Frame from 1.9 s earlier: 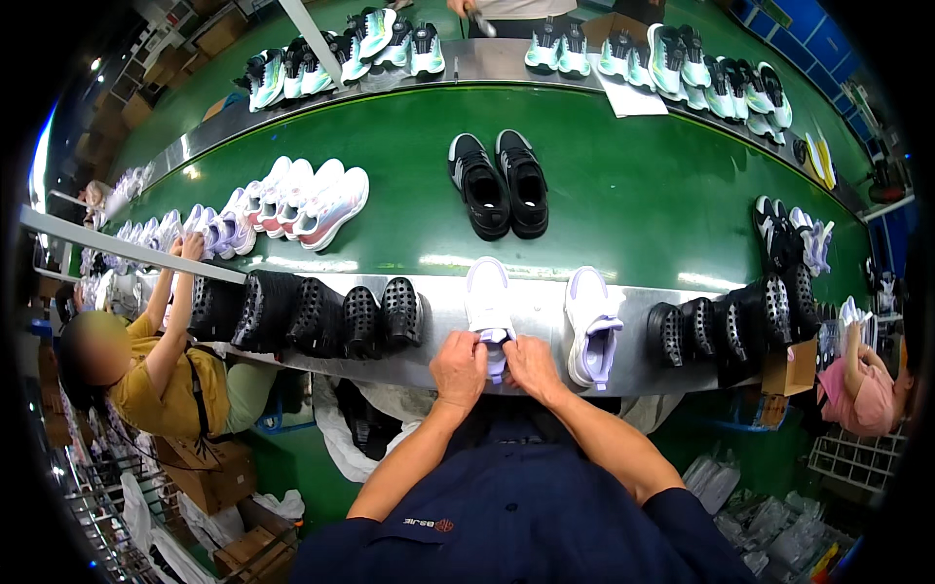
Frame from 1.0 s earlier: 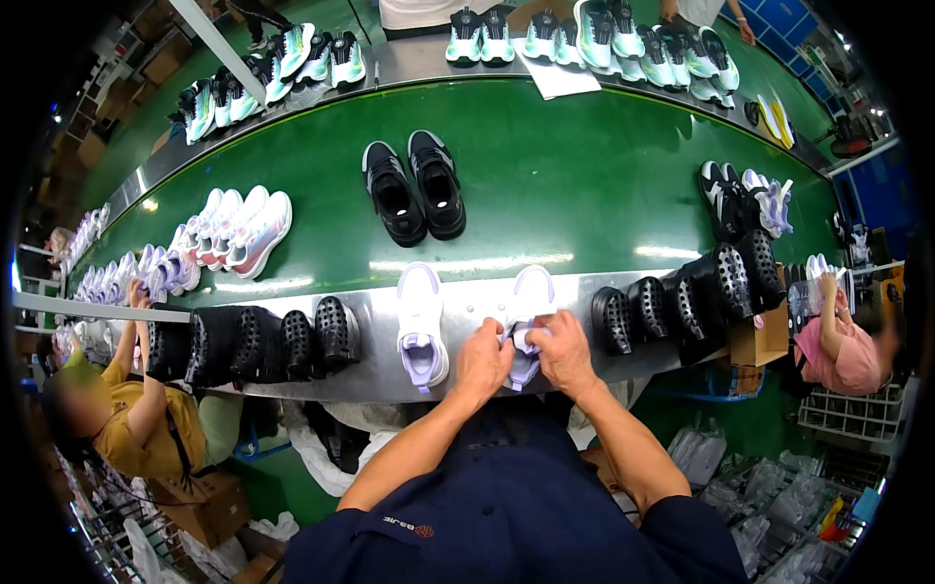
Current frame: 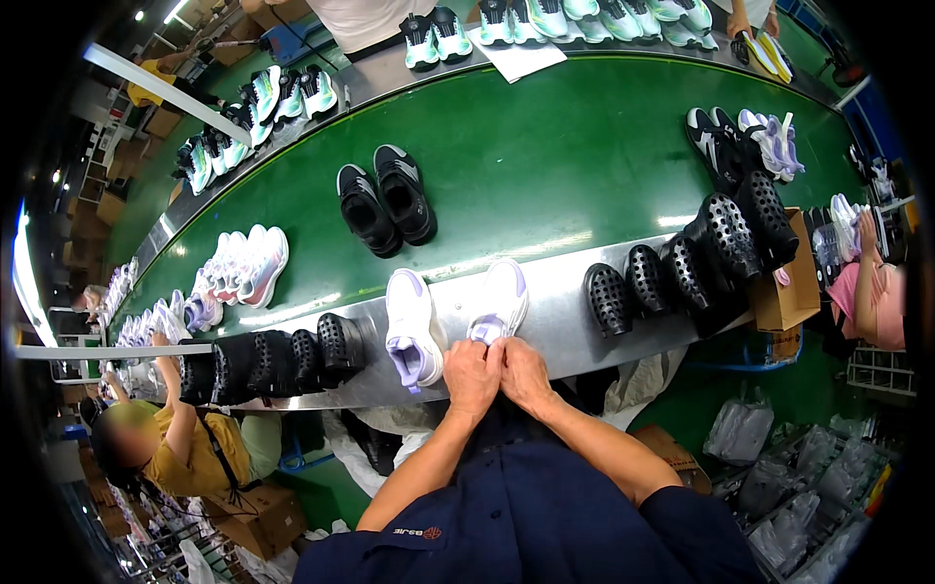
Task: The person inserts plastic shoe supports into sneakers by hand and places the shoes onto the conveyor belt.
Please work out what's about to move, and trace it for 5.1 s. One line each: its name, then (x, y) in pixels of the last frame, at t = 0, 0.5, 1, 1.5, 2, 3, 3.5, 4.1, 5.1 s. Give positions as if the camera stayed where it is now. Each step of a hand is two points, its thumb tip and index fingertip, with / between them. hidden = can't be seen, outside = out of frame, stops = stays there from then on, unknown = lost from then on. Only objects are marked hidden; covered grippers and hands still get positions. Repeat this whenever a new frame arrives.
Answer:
white and lavender sneaker: (413, 327) (413, 327) (413, 327) (413, 327) (413, 327) (425, 327) (426, 205) (407, 201) (383, 206)
white and lavender sneaker: (498, 310) (487, 327) (485, 321) (486, 315) (480, 311) (462, 324) (468, 205) (443, 181) (414, 187)
pair of black and gray sneakers: (386, 200) (386, 200) (386, 200) (386, 200) (386, 200) (359, 211) (338, 229) stops
black and gray strap sneaker: (707, 146) (707, 146) (707, 146) (707, 146) (707, 146) (707, 146) (707, 146) (691, 162) (459, 260)
black and gray strap sneaker: (735, 142) (735, 142) (735, 142) (735, 142) (735, 142) (735, 142) (735, 142) (711, 140) (499, 222)
left hand: (499, 343)/(485, 357) (481, 337)/(475, 357) (468, 340)/(475, 354) (481, 344)/(475, 360) (469, 356)/(467, 344) (469, 389)/(473, 375) (457, 273)/(457, 261) (457, 270)/(458, 232) (448, 285)/(427, 252)
right hand: (495, 352)/(505, 356) (477, 295)/(486, 309) (493, 340)/(496, 349) (498, 346)/(504, 351) (499, 349)/(513, 336) (362, 265)/(369, 245) (520, 206)/(533, 197) (729, 175)/(744, 177) (540, 284)/(558, 275)

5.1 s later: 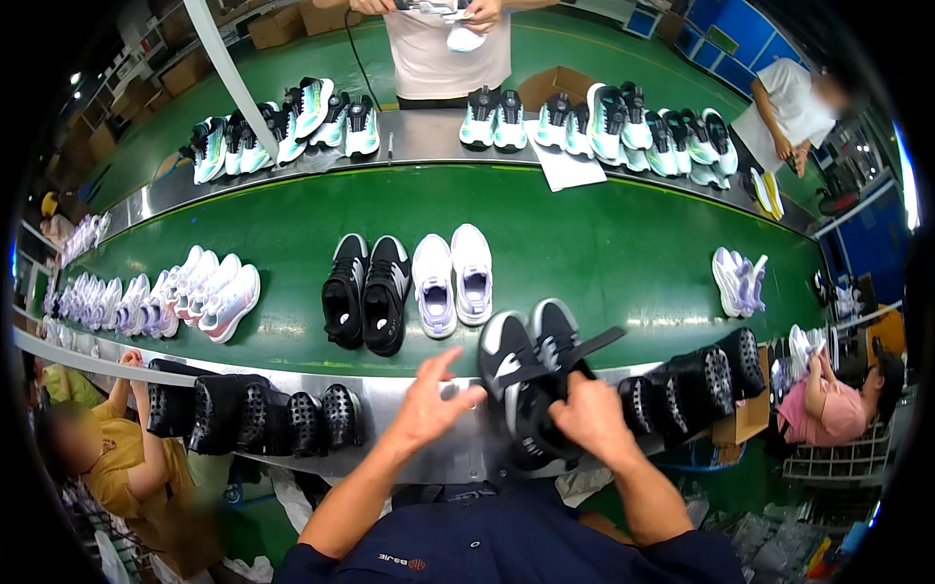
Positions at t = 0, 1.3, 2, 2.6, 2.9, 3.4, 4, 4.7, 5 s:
black and gray strap sneaker: (514, 383) (471, 432) (471, 432) (471, 432) (471, 432) (471, 432) (458, 438) (468, 422) (470, 420)
black and gray strap sneaker: (562, 358) (513, 437) (527, 407) (523, 416) (523, 410) (528, 401) (521, 413) (522, 421) (522, 421)
black perforated plastic shoe support: hidden hidden (718, 379) (715, 381) (545, 466) (529, 436) hidden hidden hidden
left hand: (481, 393)/(456, 351) (507, 390)/(491, 400) (509, 430)/(506, 426) (511, 432)/(500, 424) (516, 426)/(505, 416) (521, 426)/(520, 408) (468, 475)/(437, 448) (261, 439)/(231, 436) (239, 446)/(209, 442)
right hand: (560, 403)/(575, 396) (520, 416)/(535, 415) (533, 425)/(540, 424) (708, 416)/(728, 409) (561, 474)/(574, 487) (526, 449)/(545, 434) (545, 433)/(549, 424) (481, 474)/(498, 470) (458, 478)/(474, 471)

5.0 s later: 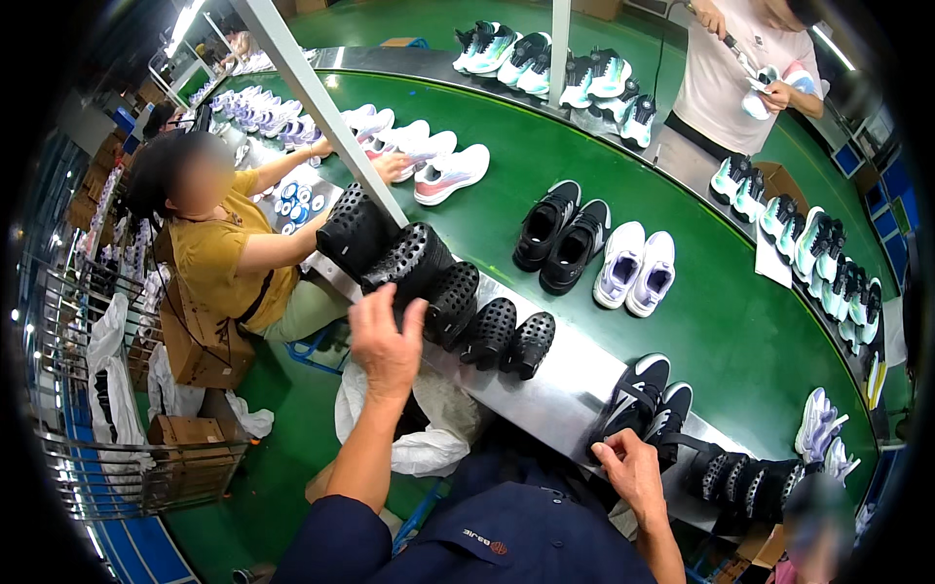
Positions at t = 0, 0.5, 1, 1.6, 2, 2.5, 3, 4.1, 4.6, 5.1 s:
black and gray strap sneaker: (630, 404) (635, 394) (635, 394) (630, 403) (616, 388) (614, 388) (618, 392) (622, 402) (622, 402) (635, 395)
black perforated plastic shoe support: (397, 260) (598, 385) (607, 463) (620, 471) (609, 423) hidden hidden hidden hidden hidden
left hand: (419, 305)/(387, 282) (582, 439)/(583, 405) (616, 427)/(618, 422) (619, 433)/(622, 425) (622, 406)/(625, 398) (593, 406)/(603, 382) (589, 412)/(591, 405) (638, 468)/(646, 455) (643, 464)/(643, 457) (610, 456)/(623, 444)
right hand: (598, 447)/(608, 449) (597, 413)/(581, 398) (595, 491)/(630, 477) (619, 494)/(638, 499) (597, 432)/(624, 418) (612, 423)/(627, 423) (605, 424)/(600, 434) (647, 466)/(664, 466) (632, 462)/(641, 463) (637, 464)/(646, 466)

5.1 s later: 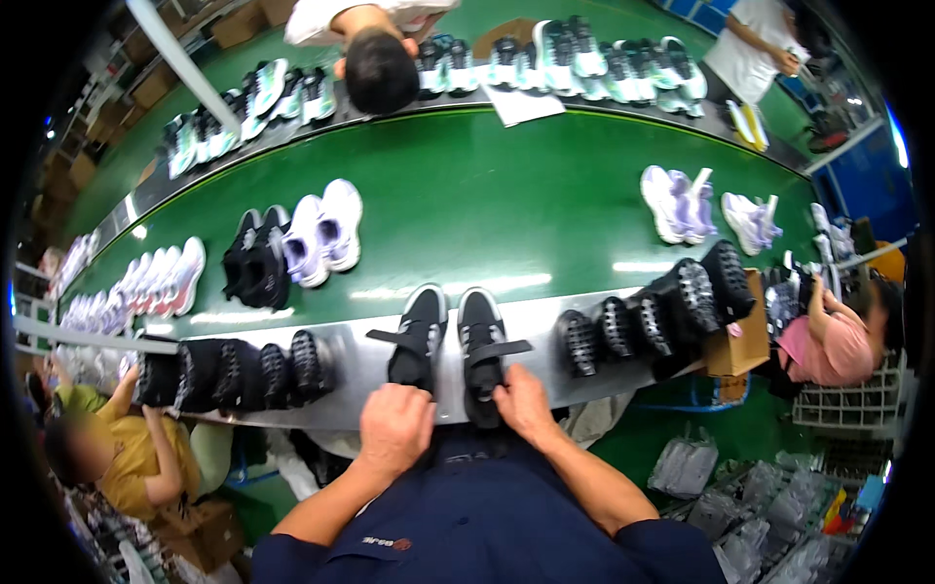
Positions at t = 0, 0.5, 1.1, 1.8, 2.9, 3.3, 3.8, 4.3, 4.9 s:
black and gray strap sneaker: (416, 342) (408, 356) (378, 235) (359, 242) stops
black and gray strap sneaker: (482, 353) (458, 349) (422, 239) (399, 237) stops
white and lavender sneaker: (662, 203) (662, 203) (662, 203) (607, 184) (416, 385) (416, 385) (416, 385) (416, 385) (438, 362)
white and lavender sneaker: (692, 206) (692, 206) (692, 206) (637, 191) (467, 363) (485, 359) (481, 360) (497, 344) (489, 351)
black perforated plastic shoe support: hidden hidden hidden hidden (612, 325) (614, 324) (498, 375) (505, 353) hidden
left hand: (431, 413)/(427, 397) (437, 448)/(447, 409) (407, 305)/(412, 272) (401, 380)/(399, 371) (451, 354)/(436, 349) (476, 335)/(451, 344) (487, 336)/(473, 346) (498, 365)/(469, 325) (438, 382)/(425, 363)
right hand: (497, 388)/(509, 383) (475, 385)/(484, 374) (587, 209)/(598, 212) (632, 192)/(637, 196) (647, 354)/(680, 349) (606, 350)/(632, 351) (510, 397)/(527, 398) (511, 365)/(523, 351) (499, 367)/(512, 353)

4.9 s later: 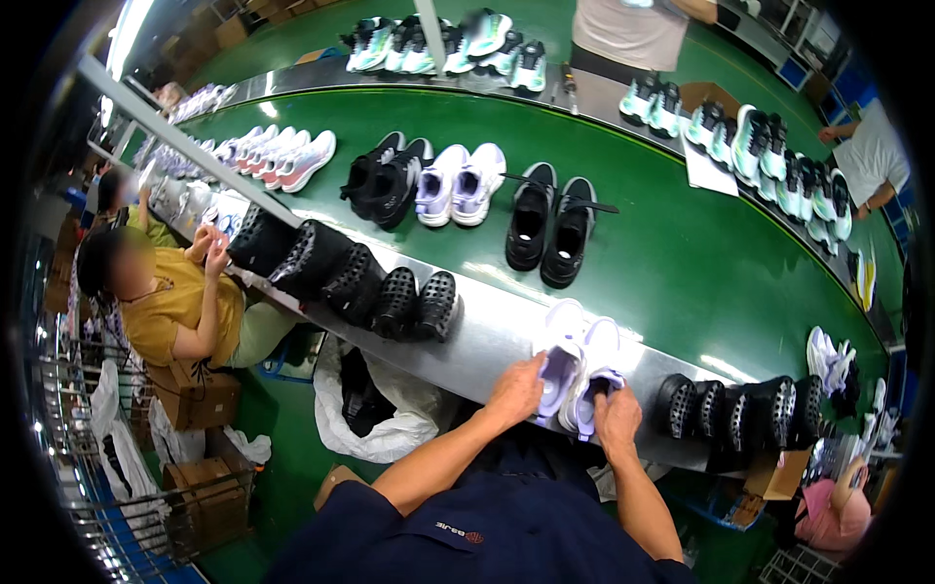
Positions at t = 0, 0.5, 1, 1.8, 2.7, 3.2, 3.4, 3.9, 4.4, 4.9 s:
white and lavender sneaker: (557, 361) (549, 353) (560, 341) (557, 356) (556, 348) (555, 350) (553, 350) (535, 340) (535, 370) (507, 379)
black perforated plastic shoe support: (394, 299) (402, 294) (525, 390) (560, 381) hidden hidden hidden hidden hidden hidden
left hand: (539, 379)/(536, 355) (412, 322)/(385, 306) (548, 362)/(547, 362) (563, 361)/(558, 355) (521, 367)/(519, 351) (527, 370)/(537, 346) (544, 358)/(556, 345) (540, 385)/(547, 373) (523, 406)/(513, 382) (473, 384)/(491, 348)
right hand: (596, 394)/(611, 387) (532, 393)/(552, 404) (519, 415)/(539, 405) (550, 390)/(559, 386) (543, 376)/(531, 364) (569, 345)/(559, 336) (576, 340)/(564, 335) (578, 339)/(569, 331) (554, 356)/(553, 353) (533, 391)/(537, 390)

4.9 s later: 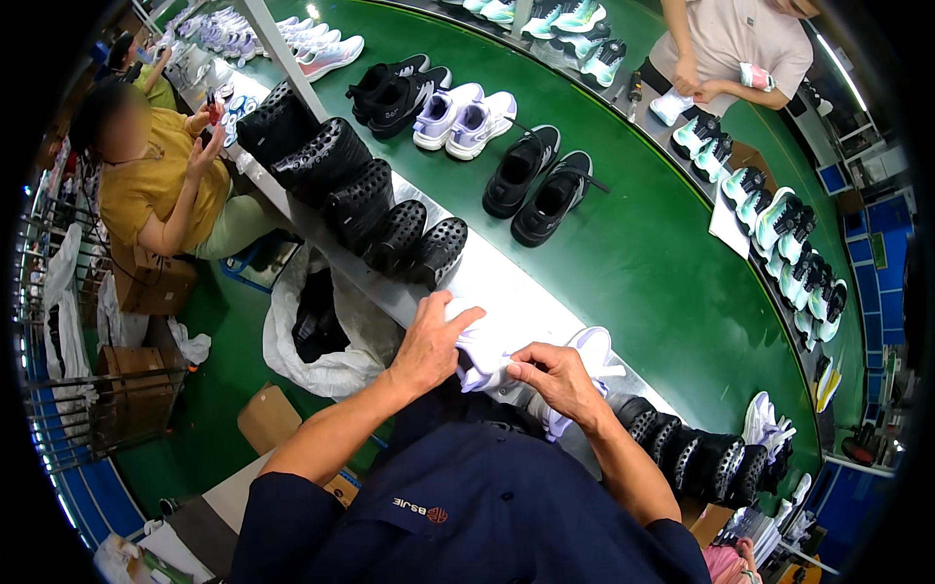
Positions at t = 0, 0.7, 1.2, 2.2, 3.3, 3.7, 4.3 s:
white and lavender sneaker: (485, 347) (480, 360) (508, 307) (499, 306) stops
left hand: (447, 342)/(479, 310) (449, 346)/(467, 315) (484, 332)/(480, 311) (540, 391)/(544, 374) (528, 398)/(518, 387) (532, 390)/(513, 386) (529, 366)/(517, 379)
right hand: (510, 368)/(512, 367) (497, 349)/(508, 350) (494, 342)/(500, 353) (566, 412)/(569, 398) (524, 394)/(527, 401) (550, 401)/(544, 404) (553, 384)/(551, 392)

